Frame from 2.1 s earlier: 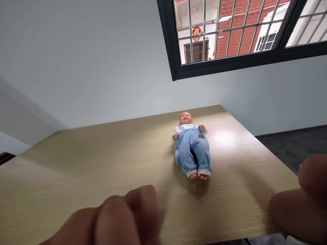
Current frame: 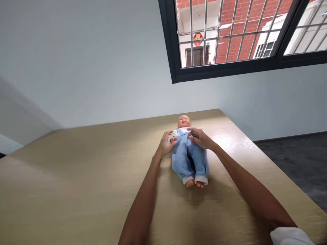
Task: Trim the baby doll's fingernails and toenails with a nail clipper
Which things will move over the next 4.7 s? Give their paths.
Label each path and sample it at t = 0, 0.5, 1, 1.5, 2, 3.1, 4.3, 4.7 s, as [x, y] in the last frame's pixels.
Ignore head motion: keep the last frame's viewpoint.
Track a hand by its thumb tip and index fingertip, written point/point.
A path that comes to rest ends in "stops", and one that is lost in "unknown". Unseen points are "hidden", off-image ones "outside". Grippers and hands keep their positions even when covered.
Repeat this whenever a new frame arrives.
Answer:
baby doll in blue overalls: [189, 148] [193, 171] [190, 171] [191, 174] [190, 171] [191, 174] [195, 181] [191, 172]
metal nail clipper: [193, 134] [187, 137] [181, 141] [179, 153] [179, 156] [177, 166] [183, 160] [180, 161]
left hand: [178, 139]/[174, 131] [180, 149]/[180, 152] [178, 162]/[177, 155] [179, 162]/[179, 157] [178, 161]/[177, 159] [178, 160]/[177, 159] [181, 168]/[179, 166] [179, 164]/[178, 165]
right hand: [189, 136]/[186, 130] [183, 162]/[188, 164] [178, 145]/[178, 141] [177, 158]/[178, 151] [179, 164]/[179, 152] [178, 169]/[175, 162] [179, 169]/[180, 156] [178, 170]/[175, 156]

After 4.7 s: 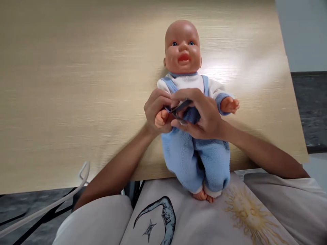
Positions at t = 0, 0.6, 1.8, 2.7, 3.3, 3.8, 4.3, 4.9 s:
baby doll in blue overalls: [192, 120] [195, 142] [195, 143] [195, 143] [194, 144] [195, 142] [195, 144] [195, 145]
metal nail clipper: [178, 110] [184, 112] [181, 126] [171, 124] [177, 136] [172, 128] [174, 137] [176, 128]
left hand: [175, 114]/[171, 110] [179, 120]/[174, 114] [178, 123]/[175, 114] [176, 117]/[176, 113] [178, 124]/[176, 113] [177, 114]/[176, 113] [179, 121]/[176, 114] [178, 120]/[175, 113]
right hand: [174, 126]/[168, 96] [179, 129]/[178, 107] [181, 130]/[175, 125] [178, 139]/[166, 139] [177, 136]/[170, 133] [178, 140]/[164, 142] [178, 138]/[170, 135] [181, 132]/[169, 129]

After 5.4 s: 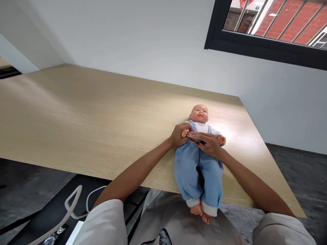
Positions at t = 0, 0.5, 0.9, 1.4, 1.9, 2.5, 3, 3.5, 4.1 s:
baby doll in blue overalls: [199, 156] [199, 159] [199, 156] [200, 155] [199, 156] [200, 156] [199, 150] [201, 147] [199, 154]
metal nail clipper: [194, 140] [194, 141] [202, 137] [235, 127] [225, 136] [231, 133] [228, 132] [223, 133] [233, 133]
left hand: [193, 136]/[191, 135] [193, 138]/[191, 135] [183, 152]/[190, 135] [222, 140]/[223, 139] [222, 140]/[219, 141] [223, 137]/[217, 139] stops
right hand: [195, 142]/[189, 137] [193, 144]/[190, 137] [197, 141]/[199, 134] [237, 127]/[230, 128] [219, 141]/[222, 136] [227, 134]/[226, 133] [222, 135]/[222, 132] [217, 140]/[220, 132] [227, 135]/[230, 132]

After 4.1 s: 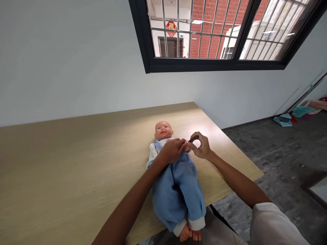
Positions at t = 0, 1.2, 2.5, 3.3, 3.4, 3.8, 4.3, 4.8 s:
metal nail clipper: [194, 140] [195, 140] [189, 147] [189, 150] [188, 150] [188, 149] [194, 146] [195, 145]
right hand: [189, 144]/[191, 139] [189, 144]/[192, 140] [185, 150]/[188, 147] [183, 154]/[188, 147] [182, 154]/[187, 147] [183, 151]/[186, 146] [187, 150]/[191, 146] [189, 149]/[191, 145]

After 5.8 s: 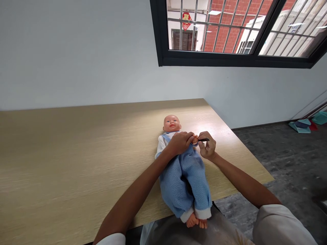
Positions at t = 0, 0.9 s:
left hand: [194, 137]/[193, 139] [189, 225]/[196, 203]

